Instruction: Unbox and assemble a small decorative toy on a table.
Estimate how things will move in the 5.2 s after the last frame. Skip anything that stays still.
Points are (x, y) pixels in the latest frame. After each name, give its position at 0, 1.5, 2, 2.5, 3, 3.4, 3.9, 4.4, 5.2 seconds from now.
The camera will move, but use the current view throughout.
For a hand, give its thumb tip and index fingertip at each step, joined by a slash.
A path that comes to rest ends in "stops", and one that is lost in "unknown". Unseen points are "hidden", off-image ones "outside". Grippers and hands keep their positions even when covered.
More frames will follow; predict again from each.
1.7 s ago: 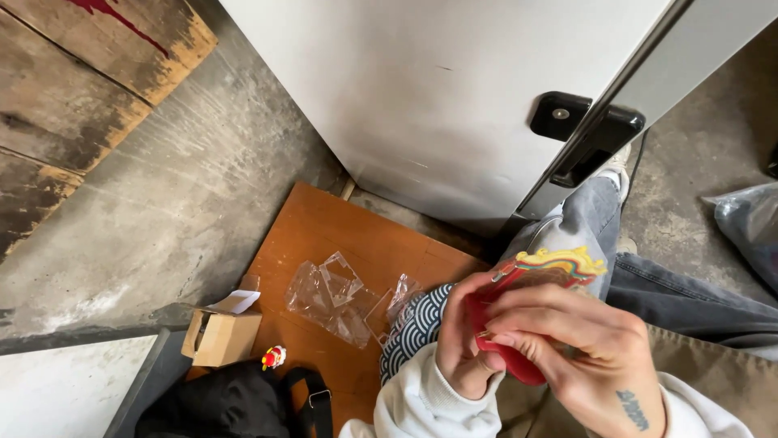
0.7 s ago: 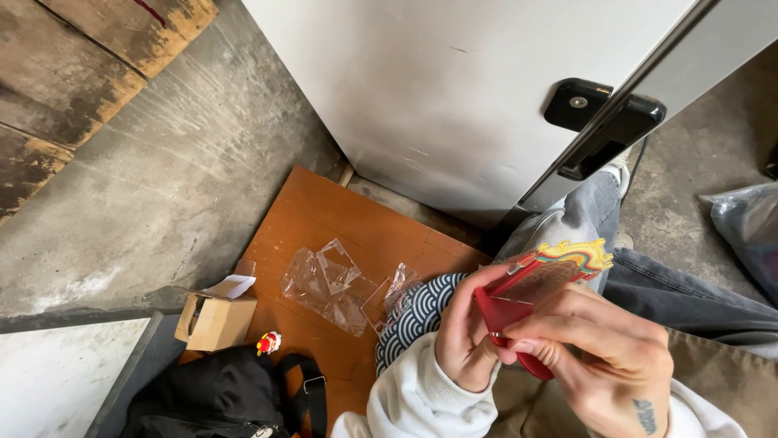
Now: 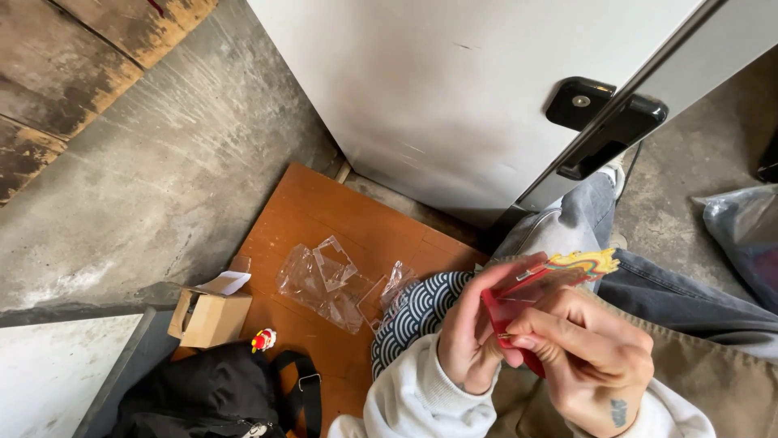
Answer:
red and gold miniature shrine stand: (525, 298) (433, 291) (392, 243) stops
small red and yellow figurine: (263, 341) (263, 341) (263, 341) (263, 341) (263, 341) (263, 341) (285, 343) (301, 335) (397, 246)
left hand: (512, 349)/(522, 257) (428, 304)/(430, 243) (339, 320)/(334, 302) (346, 279)/(333, 283) (330, 287)/(325, 291) (305, 309)/(303, 305) (281, 335)/(275, 333) (315, 338)/(292, 320) (400, 248)/(388, 238)
right hand: (519, 329)/(504, 328) (470, 284)/(469, 284) (416, 234)/(421, 233) (433, 241)/(428, 222) (439, 243)/(437, 236) (444, 246)/(443, 244) (450, 249)/(451, 246) (448, 247)/(448, 244) (410, 253)/(407, 243)

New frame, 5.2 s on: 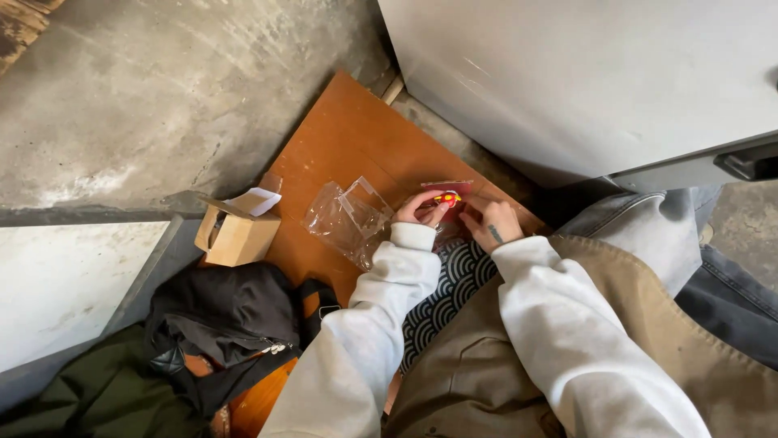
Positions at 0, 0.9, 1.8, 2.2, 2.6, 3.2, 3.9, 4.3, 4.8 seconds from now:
red and gold miniature shrine stand: (450, 195) (449, 203) (447, 201) (442, 202) (532, 231) outside hidden hidden hidden
small red and yellow figurine: (447, 200) (448, 201) (448, 204) (442, 203) (532, 217) outside hidden hidden hidden
left hand: (449, 202)/(438, 188) (439, 218)/(413, 188) (448, 234)/(430, 171) (448, 239)/(421, 171) (507, 290)/(469, 161) outside/(698, 268) outside outside outside
right hand: (460, 210)/(459, 198) (477, 214)/(480, 192) (464, 220)/(467, 188) (460, 221)/(458, 192) (545, 256)/(553, 204) outside unknown

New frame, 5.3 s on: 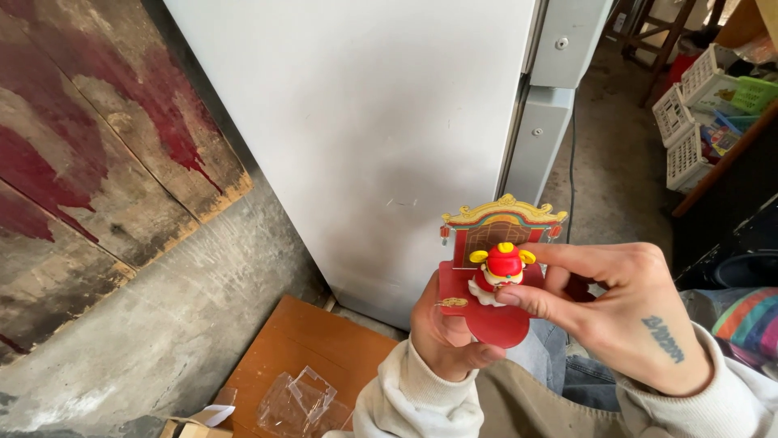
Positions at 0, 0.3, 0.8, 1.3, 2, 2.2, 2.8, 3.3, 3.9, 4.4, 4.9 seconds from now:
red and gold miniature shrine stand: (496, 268) (495, 268) (490, 259) (509, 273) (470, 317) (457, 329) (427, 375) (393, 362) (386, 353) (383, 351) (378, 352)
small red and yellow figurine: (500, 273) (483, 277) (477, 272) (510, 276) (451, 299) (434, 311) (388, 375) (358, 355) (362, 339) (354, 352) (354, 352)
left hand: (496, 351)/(484, 266) (496, 350)/(482, 259) (488, 338)/(474, 258) (516, 352)/(487, 262) (475, 375)/(457, 302) (468, 386)/(446, 317) (416, 409)/(418, 356) (381, 409)/(356, 350) (309, 406)/(260, 430) (325, 393)/(259, 405) (319, 413)/(260, 415)
right hand: (507, 298)/(513, 268) (530, 300)/(531, 252) (585, 267)/(584, 263) (562, 283)/(559, 275) (515, 331)/(503, 353) (500, 340)/(487, 353) (494, 357)/(483, 356) (427, 348)/(419, 346) (405, 344)/(406, 342) (409, 348)/(413, 344) (411, 360)/(416, 359)

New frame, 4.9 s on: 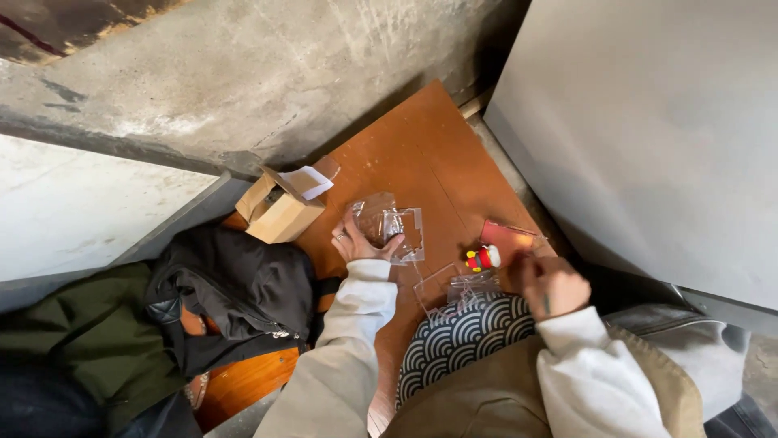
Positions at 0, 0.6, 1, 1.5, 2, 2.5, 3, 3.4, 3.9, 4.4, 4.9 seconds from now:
small red and yellow figurine: (483, 258) (488, 269) (491, 275) (508, 272) (500, 244) stops
left hand: (403, 238)/(348, 207) (400, 239)/(355, 209) (399, 238)/(359, 208) (401, 238)/(361, 208) stops
right hand: (528, 260)/(533, 262) (478, 264)/(470, 254) (501, 269)/(504, 262) (506, 281)/(516, 266) (505, 250)/(506, 242) (508, 248)/(501, 241) (511, 260)/(512, 254) (508, 261)/(519, 250) (502, 252)/(511, 237) stops

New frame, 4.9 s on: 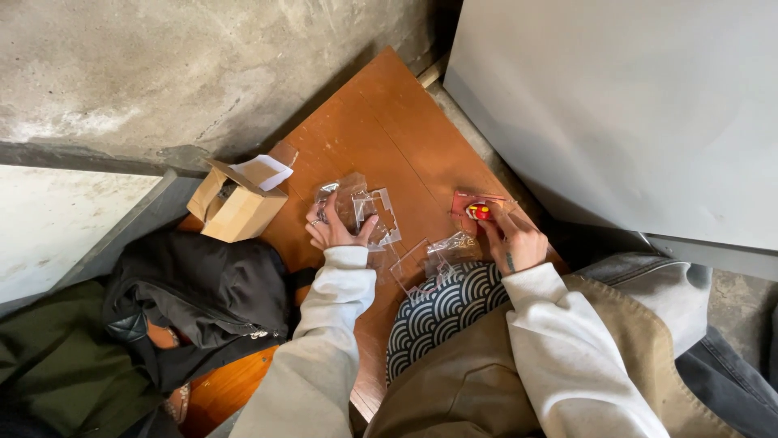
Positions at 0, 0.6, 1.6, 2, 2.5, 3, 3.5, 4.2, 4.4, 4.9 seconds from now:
clear plastic bag with notched acrylic frame: (359, 211) (359, 211) (404, 251) (448, 263) (455, 248) (456, 253) (461, 263) (467, 274) (469, 285) (479, 291)
clear acrylic frame with small wrapper: (432, 258) (428, 260) (477, 288) (492, 281) (511, 277) (512, 279) (526, 284) (516, 281) (527, 294) (554, 309)
left hand: (377, 218)/(334, 194) (376, 218)/(335, 194) (413, 255)/(386, 225) (467, 275)/(441, 234) (451, 263)/(443, 249) (447, 261)/(440, 258) (447, 267)/(438, 261) (468, 285)/(457, 282) (465, 287)/(459, 286) (474, 297)/(470, 285)
right hand: (480, 221)/(489, 204) (430, 266)/(469, 251) (490, 282)/(501, 286) (507, 285)/(509, 281) (517, 279)/(513, 273) (518, 283)/(509, 272) (534, 281)/(520, 274) (523, 276)/(519, 267) (536, 289)/(529, 284) (553, 304)/(547, 297)

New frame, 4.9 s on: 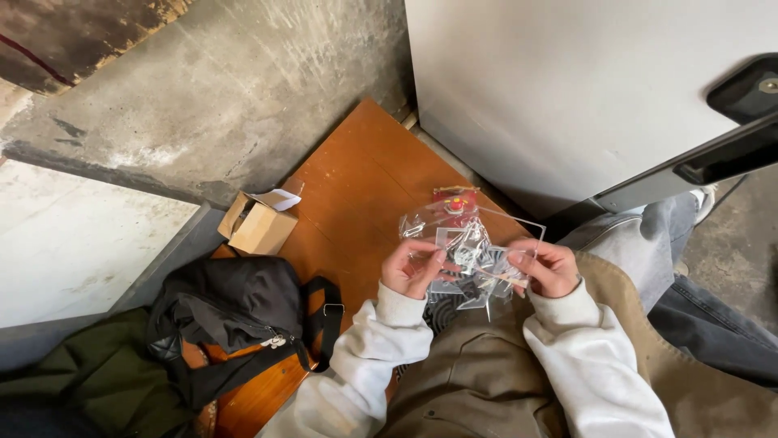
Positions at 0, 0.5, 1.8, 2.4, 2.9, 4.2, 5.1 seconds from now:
clear plastic bag with notched acrylic frame: (446, 249) (465, 247) (485, 256) (476, 258) (457, 250) (488, 264) (533, 271)
clear acrylic frame with small wrapper: (504, 249) (511, 249) (499, 257) (486, 261) (470, 254) (494, 267) (538, 275)
left hand: (442, 254)/(439, 248) (450, 247)/(445, 212) (476, 282)/(458, 216) (467, 279)/(441, 215) (442, 265)/(410, 205) (471, 263)/(470, 245) (517, 284)/(510, 243)
right hand: (511, 254)/(506, 251) (512, 254)/(508, 248) (508, 250)/(518, 233) (506, 258)/(517, 243) (516, 296)/(515, 243) (523, 248)/(531, 246) (559, 259)/(559, 258)

